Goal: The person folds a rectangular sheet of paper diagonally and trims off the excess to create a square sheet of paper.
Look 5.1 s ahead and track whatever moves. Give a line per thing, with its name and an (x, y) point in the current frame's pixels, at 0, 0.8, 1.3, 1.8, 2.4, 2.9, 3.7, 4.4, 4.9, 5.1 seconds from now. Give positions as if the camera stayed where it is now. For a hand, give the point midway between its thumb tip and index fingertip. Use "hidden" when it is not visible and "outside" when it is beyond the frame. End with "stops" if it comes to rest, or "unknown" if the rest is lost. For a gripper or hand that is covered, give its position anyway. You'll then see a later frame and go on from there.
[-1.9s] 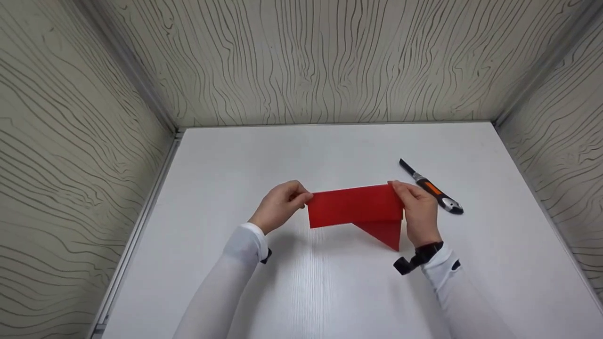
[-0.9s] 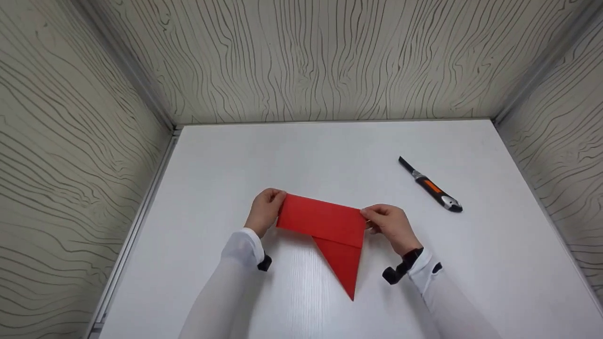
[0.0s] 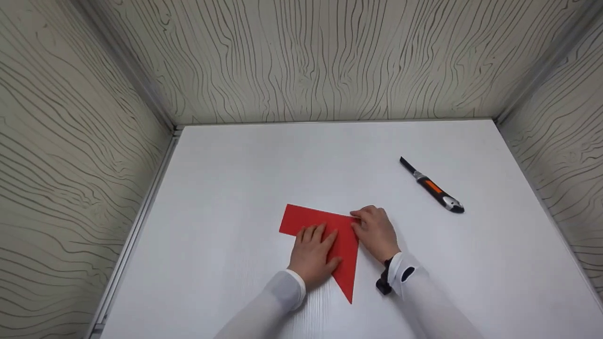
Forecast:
black and orange utility knife: (432, 186) (432, 186) (432, 186) (432, 186) (426, 187) (395, 198) (380, 211) stops
left hand: (344, 254) (333, 245) stops
right hand: (358, 227) (347, 240) (348, 239) (400, 205) (427, 204) (404, 216) (393, 226) stops

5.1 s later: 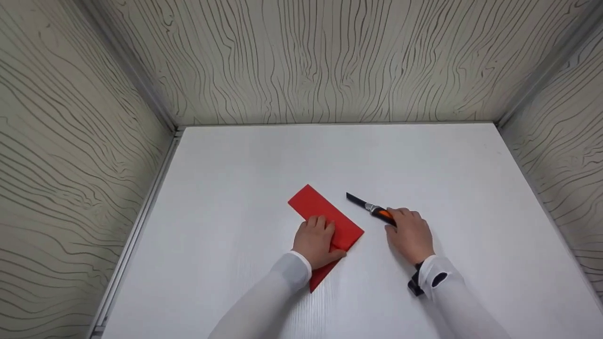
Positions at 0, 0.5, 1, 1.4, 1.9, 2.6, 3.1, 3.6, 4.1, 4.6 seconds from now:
black and orange utility knife: (383, 215) (382, 214) (386, 219) (389, 230) (384, 244) (384, 242) stops
left hand: (345, 247) (341, 240) (337, 241) (336, 239) (335, 238) (343, 236) (340, 241) stops
right hand: (394, 225) (392, 224) (396, 230) (399, 241) (396, 252) stops

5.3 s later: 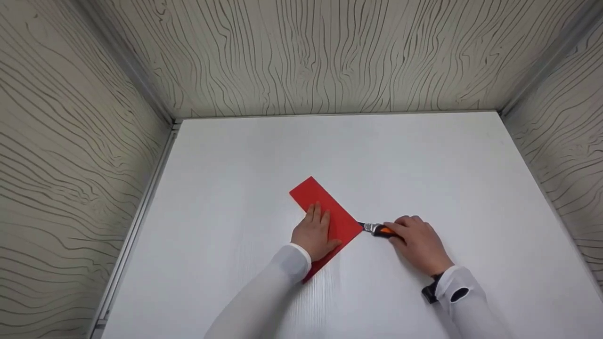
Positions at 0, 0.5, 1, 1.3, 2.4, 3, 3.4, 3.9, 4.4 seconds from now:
black and orange utility knife: (383, 231) (380, 231) (381, 230) (383, 229) (374, 233) (374, 233) (376, 230) (379, 228) (370, 231)

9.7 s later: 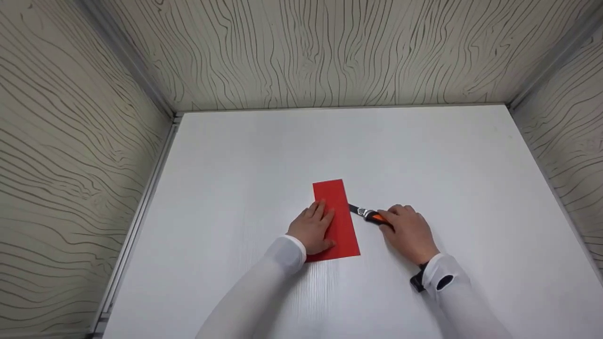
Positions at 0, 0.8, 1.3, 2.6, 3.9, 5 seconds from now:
black and orange utility knife: (374, 218) (368, 213) (373, 212) (365, 207) (371, 205) (364, 199)
right hand: (387, 227) (381, 224) (384, 222) (378, 217) (383, 215) (376, 210)

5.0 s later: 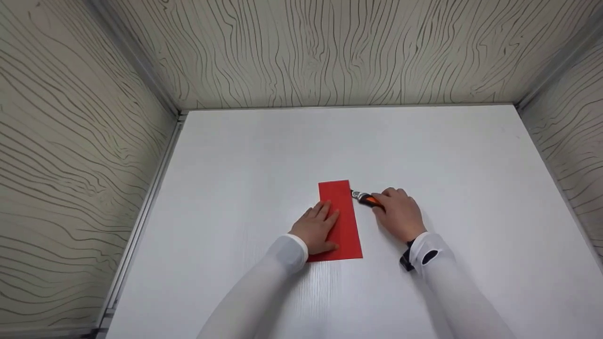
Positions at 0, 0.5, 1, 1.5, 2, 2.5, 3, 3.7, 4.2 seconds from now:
black and orange utility knife: (368, 200) (376, 199) (372, 198) (366, 194) (368, 193) (378, 190) (407, 188) (433, 193) (434, 194)
right hand: (381, 210) (387, 209) (384, 208) (378, 203) (380, 202) (389, 199) (420, 199) (445, 204) (445, 201)

